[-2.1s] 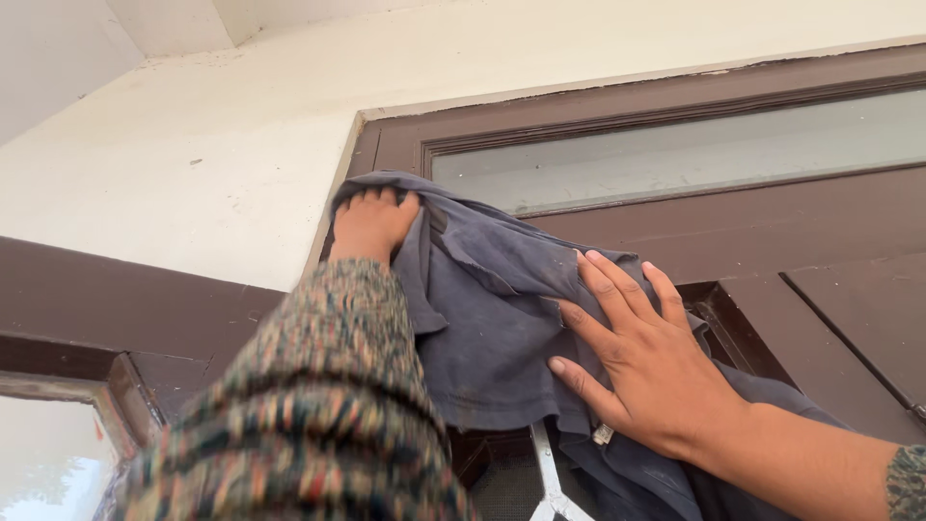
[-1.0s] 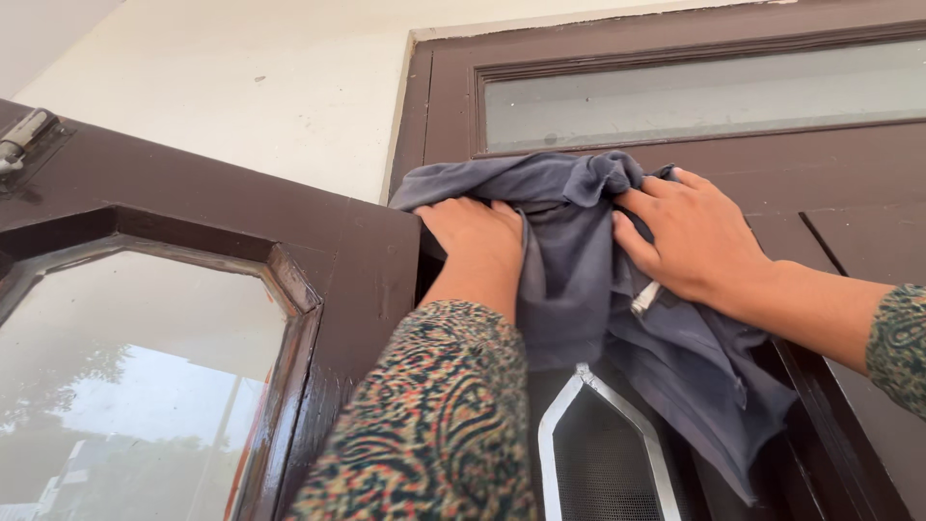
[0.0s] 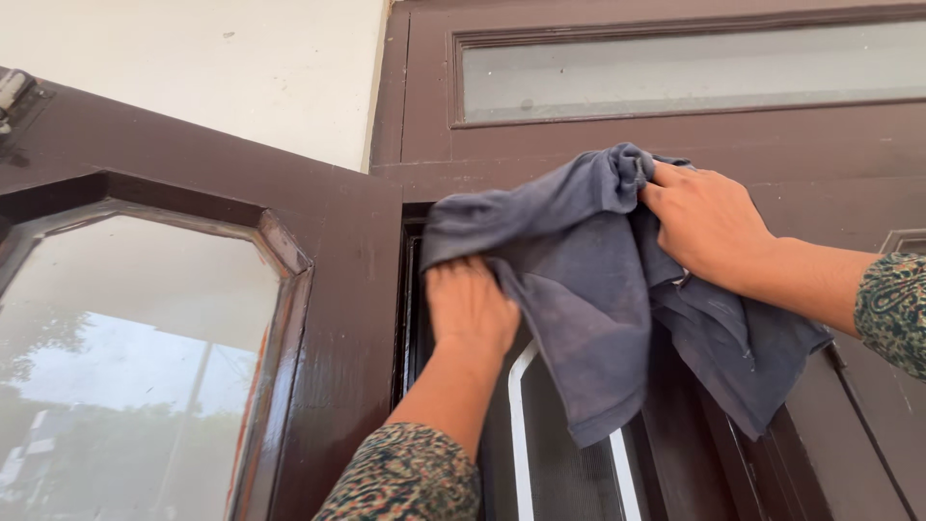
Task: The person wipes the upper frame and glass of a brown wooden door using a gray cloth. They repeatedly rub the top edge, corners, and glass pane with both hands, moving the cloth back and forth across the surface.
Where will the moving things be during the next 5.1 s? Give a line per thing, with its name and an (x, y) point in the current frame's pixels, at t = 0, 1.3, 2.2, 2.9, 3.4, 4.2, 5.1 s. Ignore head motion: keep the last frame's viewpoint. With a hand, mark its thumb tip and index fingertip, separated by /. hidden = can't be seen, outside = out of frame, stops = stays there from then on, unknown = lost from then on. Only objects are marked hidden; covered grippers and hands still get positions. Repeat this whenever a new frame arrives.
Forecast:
gray cloth: (600, 275) (608, 276) (593, 274) (594, 300) (499, 335) (439, 361) (488, 331)
left hand: (505, 284)/(465, 229) (476, 226)/(451, 221) (436, 202)/(439, 201) (493, 368)/(460, 300) (488, 385)/(464, 319) (501, 381)/(464, 336) (497, 371)/(460, 343)
right hand: (671, 214)/(648, 198) (670, 218)/(651, 200) (668, 224)/(650, 208) (672, 228)/(641, 205) (535, 294)/(514, 254) (397, 249)/(417, 231) (423, 274)/(429, 259)

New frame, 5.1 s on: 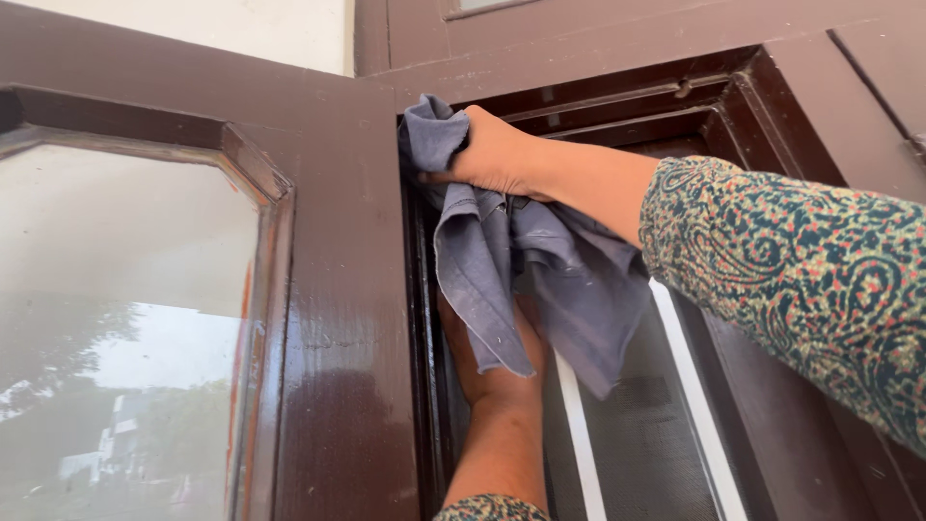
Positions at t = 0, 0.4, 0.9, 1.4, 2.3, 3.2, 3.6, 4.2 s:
gray cloth: (499, 246) (526, 291) (553, 294) (493, 268) (543, 334) (554, 238) (546, 212) (608, 186)
left hand: (511, 290)/(466, 263) (511, 277)/(470, 254) (551, 353)/(523, 321) (554, 401)/(535, 369) (534, 391)/(523, 363) (472, 188)/(436, 130) (469, 172)/(429, 138) (600, 99)/(599, 49)
right hand: (419, 184)/(424, 166) (446, 232)/(446, 220) (482, 214)/(488, 196) (452, 128)/(473, 125) (517, 268)/(485, 246) (566, 210)/(602, 197) (571, 203)/(605, 218) (584, 209)/(603, 219)

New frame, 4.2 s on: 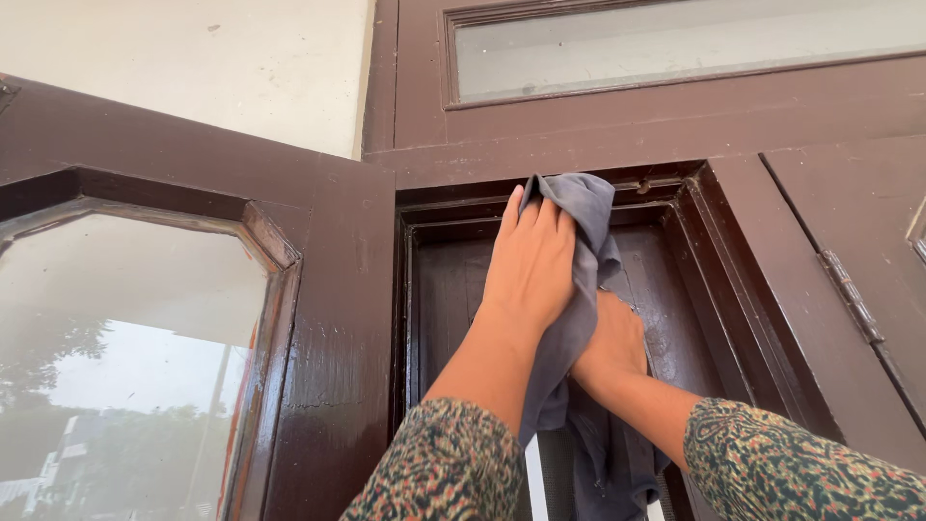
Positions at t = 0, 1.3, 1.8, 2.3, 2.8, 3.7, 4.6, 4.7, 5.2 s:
gray cloth: (576, 304) (557, 315) (546, 323) (530, 352) (549, 371) (559, 390) (581, 400) (583, 406) (608, 454)
left hand: (568, 236)/(568, 194) (515, 265)/(489, 236) (499, 264)/(472, 237) (467, 291)/(440, 245) (474, 332)/(453, 283) (523, 344)/(522, 333) (531, 427)/(523, 387) (530, 431)/(522, 393) (539, 446)/(528, 442)
right hand: (556, 320)/(575, 328) (563, 318)/(580, 324) (559, 316)/(580, 320) (548, 319)/(585, 334) (549, 321)/(585, 332) (552, 327)/(595, 338) (576, 330)/(605, 332) (582, 331)/(609, 338) (624, 385)/(666, 409)

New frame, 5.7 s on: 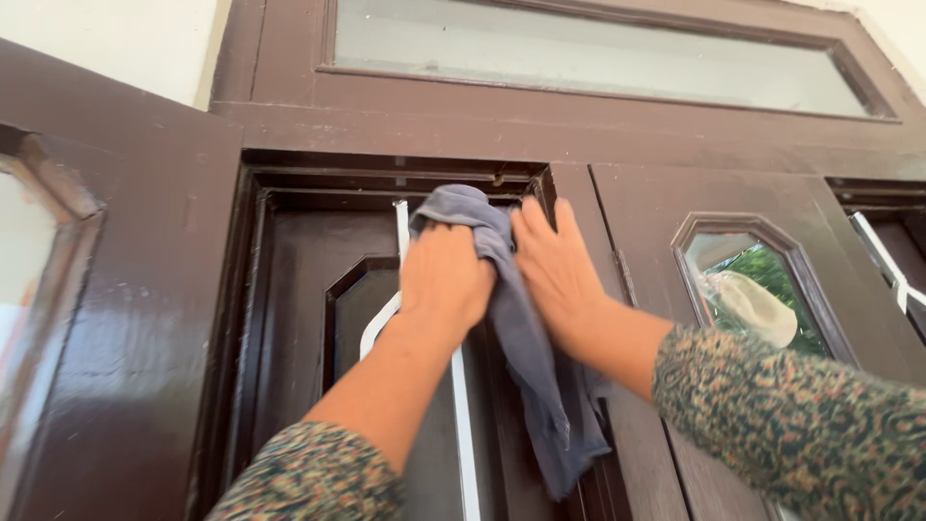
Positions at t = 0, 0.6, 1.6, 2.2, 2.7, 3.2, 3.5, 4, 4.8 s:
gray cloth: (514, 318) (511, 258) (504, 232) (591, 221) (639, 196) (671, 232) (681, 255) (786, 285) (853, 300)
left hand: (482, 245)/(468, 228) (511, 280)/(500, 238) (526, 275)/(520, 227) (580, 189)/(574, 158) (633, 159)/(608, 128) (662, 205)/(643, 176) (677, 226)/(659, 190) (789, 260)/(765, 219) (846, 279)/(826, 221)
right hand: (525, 275)/(530, 256) (529, 223)/(548, 181) (528, 240)/(534, 204) (617, 194)/(613, 183) (648, 161)/(654, 162) (671, 203)/(687, 205) (707, 231)/(704, 225) (788, 274)/(781, 259) (858, 262)/(838, 235)

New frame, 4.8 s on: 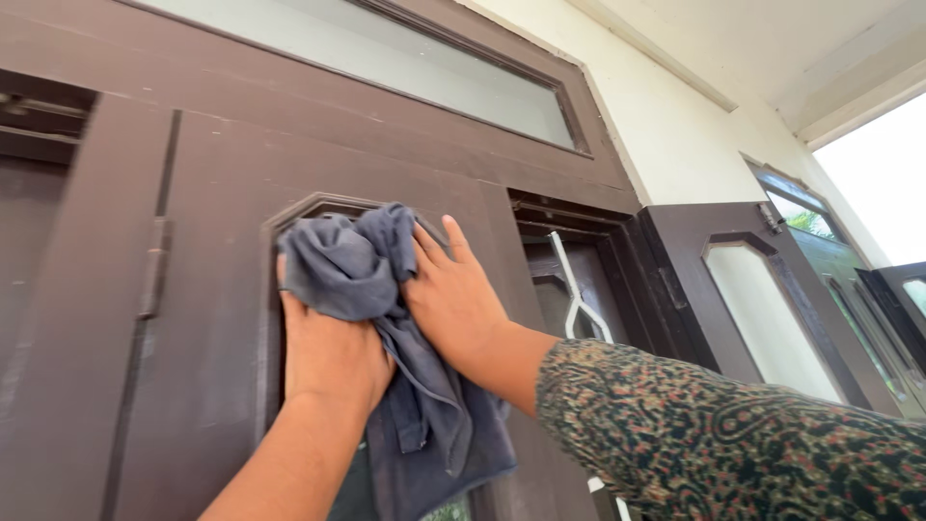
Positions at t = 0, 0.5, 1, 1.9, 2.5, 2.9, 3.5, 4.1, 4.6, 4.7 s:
gray cloth: (398, 340) (411, 316) (407, 326) (372, 296) (352, 228) (352, 212) (391, 233) (454, 287) (520, 377) (528, 396)
left hand: (388, 315)/(374, 245) (404, 281)/(389, 228) (403, 298)/(392, 259) (266, 245)/(225, 190) (302, 153)/(255, 98) (304, 144)/(280, 118) (361, 180)/(344, 144) (456, 251)/(444, 212) (501, 388)/(485, 326) (509, 395)/(490, 336)
right hand: (411, 296)/(404, 263) (424, 270)/(421, 246) (432, 286)/(423, 263) (401, 239)/(429, 221) (345, 177)/(410, 163) (350, 189)/(399, 149) (378, 191)/(398, 162) (457, 265)/(470, 248) (516, 345)/(505, 331) (520, 361)/(511, 363)

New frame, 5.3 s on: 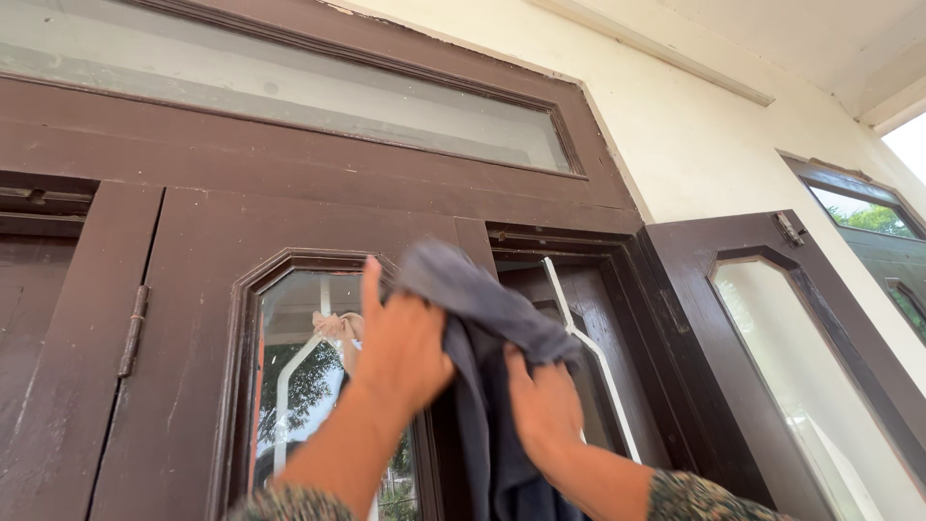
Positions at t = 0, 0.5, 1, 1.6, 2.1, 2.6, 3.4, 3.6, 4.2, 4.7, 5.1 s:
gray cloth: (485, 355) (426, 320) (440, 302) (464, 284) (471, 222) (359, 192) hidden hidden hidden hidden hidden
brown wooden shutter with glass pane: (326, 412) (326, 412) (330, 378) (283, 416) (49, 381) hidden hidden hidden hidden hidden outside
left hand: (450, 331)/(445, 282) (402, 234)/(383, 210) (396, 210)/(370, 216) (391, 159)/(365, 172) (392, 107)/(364, 125) (334, 57)/(310, 73) outside unknown
right hand: (512, 350)/(532, 356) (454, 364)/(484, 338) (478, 338)/(490, 333) (473, 228)/(515, 230) (442, 163)/(494, 142) (299, 139)/(381, 149) unknown

